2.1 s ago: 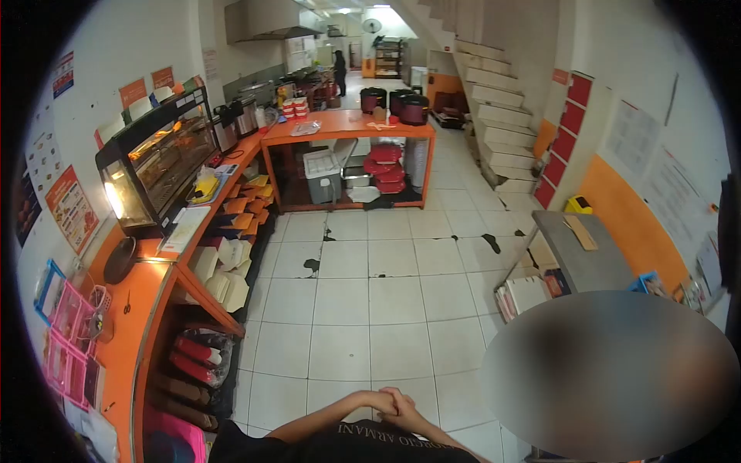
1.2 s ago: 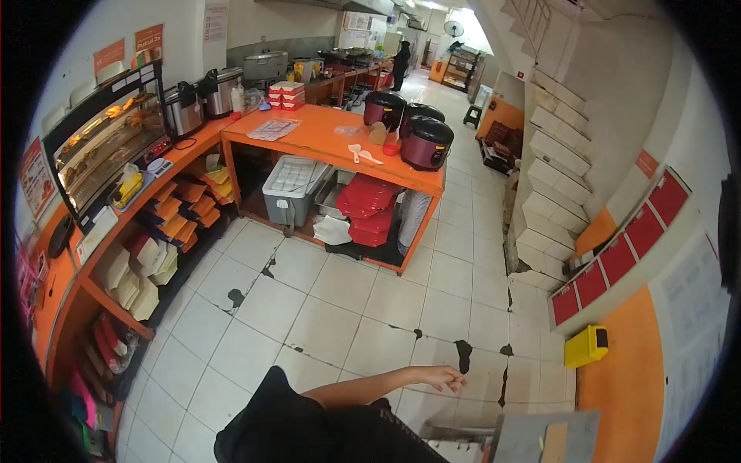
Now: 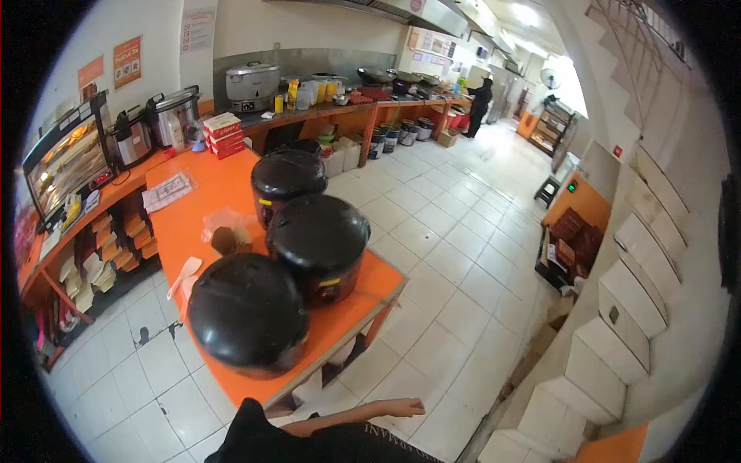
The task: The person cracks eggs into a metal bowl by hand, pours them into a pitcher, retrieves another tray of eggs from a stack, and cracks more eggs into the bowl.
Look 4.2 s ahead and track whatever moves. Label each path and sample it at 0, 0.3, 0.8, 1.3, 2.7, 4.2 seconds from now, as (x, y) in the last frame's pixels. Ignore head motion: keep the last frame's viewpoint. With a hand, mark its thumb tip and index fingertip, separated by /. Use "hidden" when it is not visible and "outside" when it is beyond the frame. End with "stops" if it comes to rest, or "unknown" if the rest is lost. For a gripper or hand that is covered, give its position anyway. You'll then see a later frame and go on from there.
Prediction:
left hand: (424, 411)/(421, 409) (437, 320)/(434, 323) (464, 208)/(463, 215) (395, 174)/(394, 179) (358, 103)/(356, 99) (344, 91)/(339, 89)
right hand: outside (489, 320)/(489, 320) (508, 319)/(512, 324) (422, 182)/(423, 184) (375, 109)/(374, 109) (345, 89)/(343, 83)

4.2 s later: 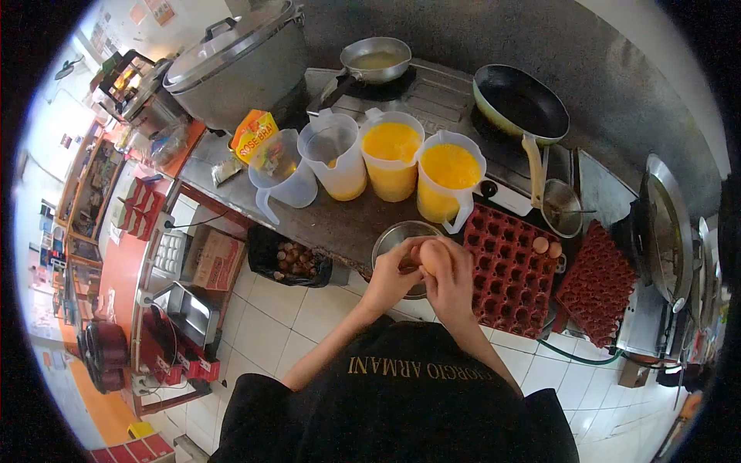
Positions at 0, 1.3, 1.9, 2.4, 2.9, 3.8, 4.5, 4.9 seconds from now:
brown egg: (413, 253) (420, 249) (423, 244) (296, 259) hidden hidden hidden hidden
brown egg: (433, 255) (396, 251) (389, 245) (228, 282) (287, 265) (434, 257) (417, 251) (419, 250)
brown egg: (541, 244) (541, 244) (541, 244) (541, 244) (541, 244) (464, 261) (444, 265) (438, 259)
left hand: (429, 266)/(427, 236) (411, 256)/(411, 235) (402, 251)/(404, 229) (238, 271)/(238, 264) (297, 271)/(282, 255) (436, 270)/(438, 242) (418, 257)/(416, 239) (413, 258)/(415, 235)
right hand: (429, 266)/(439, 242) (428, 260)/(429, 234) (425, 258)/(428, 229) (299, 257)/(299, 248) (436, 263)/(436, 259) (459, 273)/(472, 245) (425, 260)/(430, 239) (424, 260)/(425, 234)

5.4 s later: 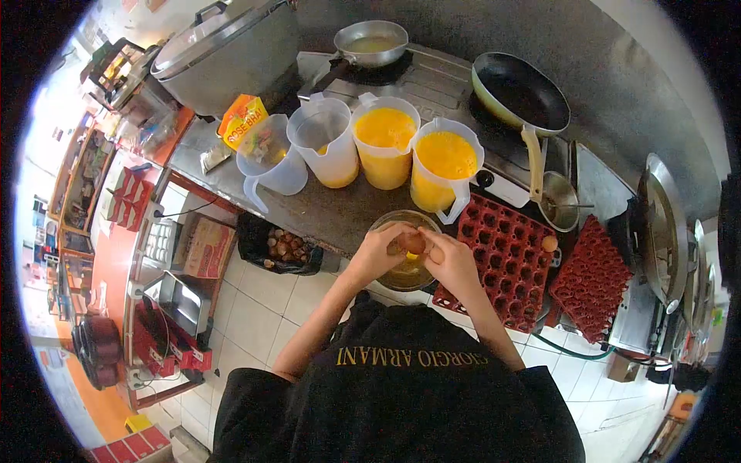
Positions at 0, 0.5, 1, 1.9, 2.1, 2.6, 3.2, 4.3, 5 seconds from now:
brown egg: (412, 242) (408, 240) (346, 233) hidden hidden hidden hidden hidden hidden
brown egg: (433, 246) (435, 242) (436, 243) hidden hidden (407, 242) (400, 240) (409, 237) (279, 239)
brown egg: (549, 243) (549, 243) (549, 243) (550, 243) (501, 255) (441, 242) (432, 248) (431, 246) (404, 252)
left hand: (407, 251)/(411, 226) (409, 250)/(413, 219) (343, 242)/(341, 223) (362, 256)/(366, 266) (440, 249)/(449, 244) (414, 252)/(410, 227) (406, 251)/(404, 226) (404, 249)/(409, 222) (274, 241)/(272, 228)
right hand: (426, 253)/(424, 226) (415, 244)/(423, 224) (419, 238)/(423, 224) (540, 245)/(555, 241) (493, 269)/(504, 240) (430, 260)/(438, 230) (414, 252)/(426, 228) (418, 244)/(422, 221) (397, 256)/(399, 236)

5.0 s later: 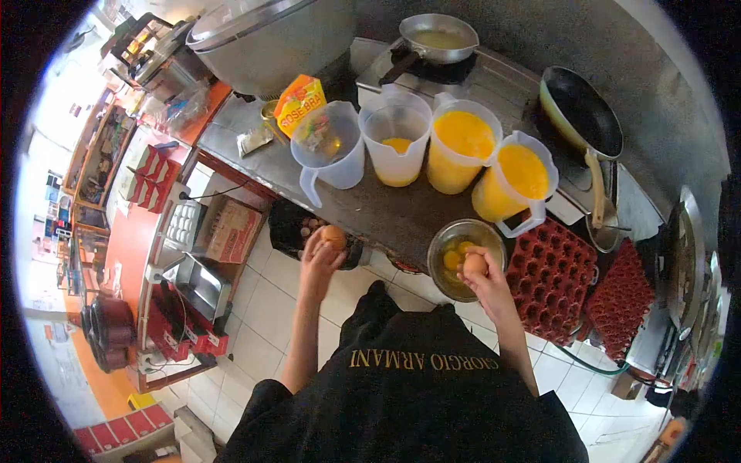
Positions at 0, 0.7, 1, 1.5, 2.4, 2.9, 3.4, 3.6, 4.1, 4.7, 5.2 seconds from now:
brown egg: (475, 265) (380, 239) (384, 240) (387, 244) (383, 228) (381, 223) (461, 244) (480, 254) (460, 257) (377, 229) (438, 248)
left hand: (328, 239)/(324, 224) (313, 253)/(306, 234) (315, 252)/(313, 237) (389, 251)/(401, 229) (335, 216)/(328, 190) (351, 225)/(355, 207) (448, 252)/(459, 229) (468, 258)/(477, 236) (430, 232)/(432, 207) (317, 224)/(316, 211) (426, 252)/(435, 229)
right hand: (466, 267)/(468, 247) (388, 245)/(388, 225) (390, 244)/(393, 225) (419, 247)/(407, 236) (383, 241)/(385, 215) (387, 231)/(393, 212) (469, 249)/(461, 233) (483, 255)/(478, 240) (453, 260)/(457, 240) (382, 234)/(378, 214) (442, 248)/(445, 234)

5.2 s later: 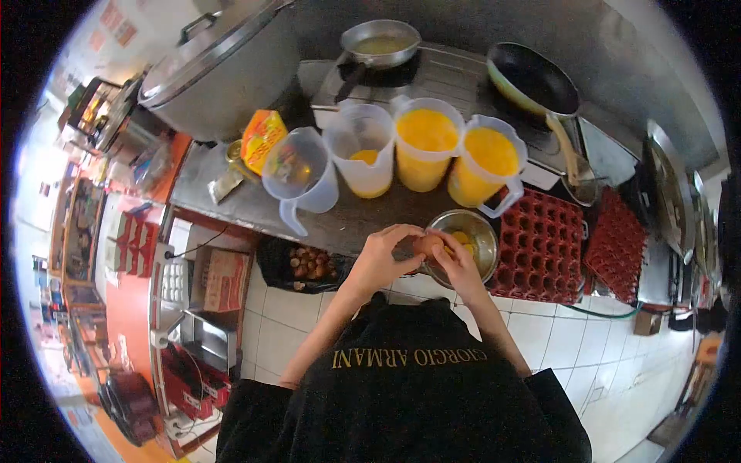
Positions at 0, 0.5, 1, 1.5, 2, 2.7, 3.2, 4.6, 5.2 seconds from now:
steel mixing bowl: (463, 247) (463, 247) (463, 247) (463, 247) (463, 247) (463, 247) (452, 231) (353, 107) (473, 196)
brown egg: (430, 245) (475, 237) (478, 238) (473, 239) (340, 277) hidden hidden hidden hidden
left hand: (418, 252)/(421, 228) (465, 246)/(472, 222) (464, 251)/(477, 224) (464, 242)/(472, 207) (297, 262)/(294, 242) (338, 246)/(340, 234) (352, 251)/(357, 244) (308, 262)/(311, 254) (335, 274)/(338, 266)
right hand: (432, 244)/(431, 231) (475, 247)/(483, 225) (484, 248)/(486, 218) (470, 252)/(477, 225) (342, 277)/(342, 260) (471, 274)/(468, 279) (479, 256)/(479, 243) (391, 112)/(381, 74) (496, 241)/(483, 230)

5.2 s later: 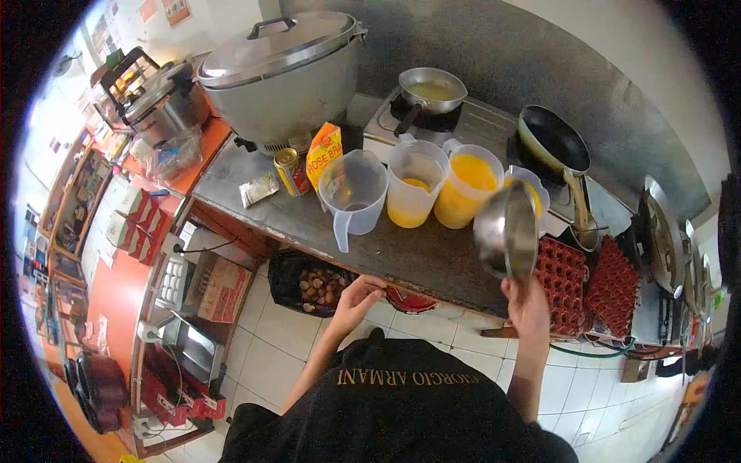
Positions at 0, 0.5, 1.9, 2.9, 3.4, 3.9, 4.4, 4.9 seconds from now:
steel mixing bowl: (507, 231) (460, 271) (456, 268) (456, 268) (456, 268) (456, 268) (456, 268) hidden
red plastic egg tray: (559, 287) (559, 287) (630, 295) (621, 291) (570, 290) (551, 285) (552, 286) hidden
red plastic egg tray: (611, 289) (611, 289) hidden (616, 295) (566, 294) (550, 289) (553, 290) hidden
left hand: (379, 289)/(382, 283) (431, 288)/(427, 272) (602, 287)/(603, 281) (602, 290)/(591, 274) (533, 284)/(519, 283) (508, 264)/(487, 270) (468, 420)/(452, 414) outside
right hand: (526, 269)/(515, 260) (481, 305)/(487, 297) (634, 329)/(636, 325) (627, 326)/(623, 320) (594, 316)/(595, 306) (580, 299)/(583, 290) (557, 292)/(565, 270) (429, 451)/(419, 444)

